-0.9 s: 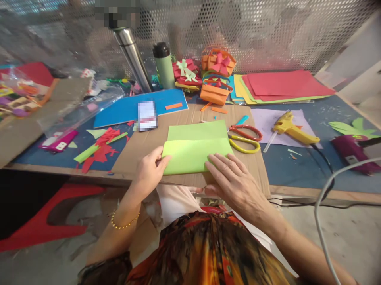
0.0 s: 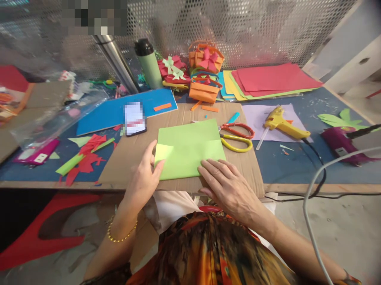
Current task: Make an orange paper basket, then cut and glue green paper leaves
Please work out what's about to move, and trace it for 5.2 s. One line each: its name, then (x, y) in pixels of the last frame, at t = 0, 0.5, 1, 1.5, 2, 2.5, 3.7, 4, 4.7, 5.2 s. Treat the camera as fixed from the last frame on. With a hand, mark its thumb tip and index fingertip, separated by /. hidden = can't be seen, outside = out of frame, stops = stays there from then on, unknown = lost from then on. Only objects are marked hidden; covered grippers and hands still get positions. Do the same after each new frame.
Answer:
light green paper sheet: (189, 150) (192, 150) (193, 151) (193, 151) (187, 151) (189, 140) (183, 142) (183, 143) (179, 141) (185, 140)
left hand: (160, 160)/(155, 141) (162, 162)/(157, 143) (159, 163)/(158, 144) (161, 163)/(159, 146) (157, 156)/(147, 135) (160, 133)/(161, 116) (156, 125)/(158, 129) (155, 124)/(155, 133) (149, 121)/(147, 130) (159, 119)/(158, 125)
right hand: (201, 188)/(196, 171) (204, 188)/(198, 171) (204, 186)/(199, 171) (205, 186)/(200, 172) (209, 185)/(204, 162) (208, 125)/(210, 118) (206, 124)/(207, 126) (204, 125)/(209, 125) (205, 112)/(216, 127) (224, 93)/(224, 103)

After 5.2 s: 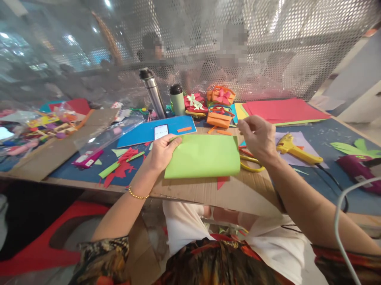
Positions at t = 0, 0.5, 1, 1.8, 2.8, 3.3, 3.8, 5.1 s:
light green paper sheet: (204, 156) (204, 154) (199, 151) (198, 170) stops
left hand: (184, 138)/(181, 143) (183, 129)/(179, 137) (173, 132)/(168, 138) (175, 158)/(173, 150) (204, 181)/(202, 163) stops
right hand: (237, 121)/(237, 128) (208, 128)/(220, 136) (217, 133)/(212, 133) (213, 158)/(213, 155) (221, 147)/(219, 143) (201, 216)/(201, 185) (206, 208)/(202, 185) (205, 206)/(200, 185)

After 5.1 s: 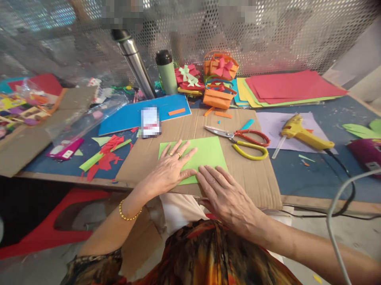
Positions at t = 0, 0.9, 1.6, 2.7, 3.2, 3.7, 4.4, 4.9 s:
left hand: (198, 172)/(195, 149) (196, 168)/(194, 148) (196, 168)/(192, 146) (199, 168)/(193, 147) (196, 168)/(193, 146) (198, 169)/(193, 147) (211, 175)/(208, 178) (203, 179)/(199, 184)
right hand: (200, 196)/(195, 175) (214, 180)/(208, 180) (216, 176)/(216, 183) (200, 192)/(204, 178) (224, 201)/(225, 183) (209, 200)/(205, 185) (213, 195)/(214, 196) (212, 198)/(213, 192)

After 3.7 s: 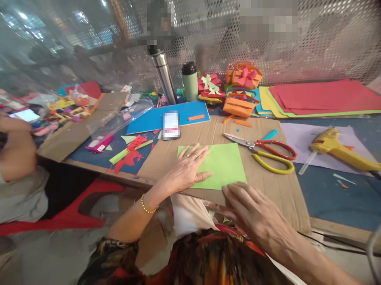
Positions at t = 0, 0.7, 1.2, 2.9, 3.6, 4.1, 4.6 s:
light green paper sheet: (211, 166) (209, 167) (209, 167) (213, 168) (215, 172) (214, 171) (201, 165)
left hand: (213, 175)/(209, 153) (227, 183)/(223, 185) (218, 185)/(214, 190) (180, 167)/(178, 172) (173, 169)/(185, 173) (200, 193)/(197, 184) (207, 181)/(203, 172)
right hand: (224, 208)/(220, 192) (229, 204)/(229, 205) (228, 206)/(228, 201) (242, 185)/(240, 181) (248, 189)/(235, 189) (246, 187)/(235, 189) (221, 157)/(220, 160)

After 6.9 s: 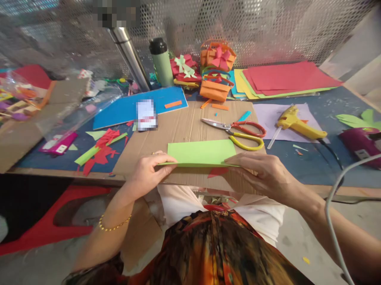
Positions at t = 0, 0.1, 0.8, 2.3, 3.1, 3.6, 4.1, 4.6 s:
left hand: (175, 163)/(177, 166) (174, 159)/(174, 163) (172, 154)/(172, 136) (173, 154)/(167, 135) (175, 153)/(182, 153) (187, 153)/(181, 153) stops
right hand: (233, 166)/(225, 169) (231, 160)/(229, 166) (228, 152)/(231, 150) (231, 152)/(240, 151) (231, 151)/(236, 154) (207, 167)/(202, 163) (213, 192)/(210, 163) (230, 181)/(224, 170)

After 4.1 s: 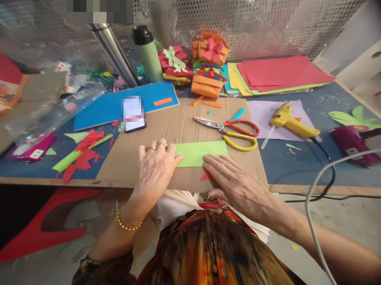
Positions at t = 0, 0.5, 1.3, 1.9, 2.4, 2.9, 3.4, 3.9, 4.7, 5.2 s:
light green paper sheet: (193, 154) (195, 153) (193, 154) (191, 158) (192, 160) (193, 160) (192, 160) (179, 162) stops
scissors with red and yellow handles: (229, 131) (229, 131) (229, 131) (229, 131) (229, 131) (229, 131) (229, 131) (227, 130) (265, 219) hidden
left hand: (178, 156)/(170, 155) (178, 155)/(170, 154) (177, 154)/(171, 152) (199, 178)/(195, 158) (169, 180)/(162, 160) (209, 180)/(193, 150) (192, 174)/(192, 148) (175, 163)/(183, 148) (189, 193)/(185, 171) (184, 188)/(185, 179)
right hand: (206, 196)/(203, 165) (223, 184)/(216, 172) (208, 130)/(194, 124) (203, 200)/(194, 168) (205, 198)/(193, 170) (201, 195)/(193, 171) (236, 213)/(221, 197) (230, 133)/(232, 129) (275, 233)/(236, 210) unknown

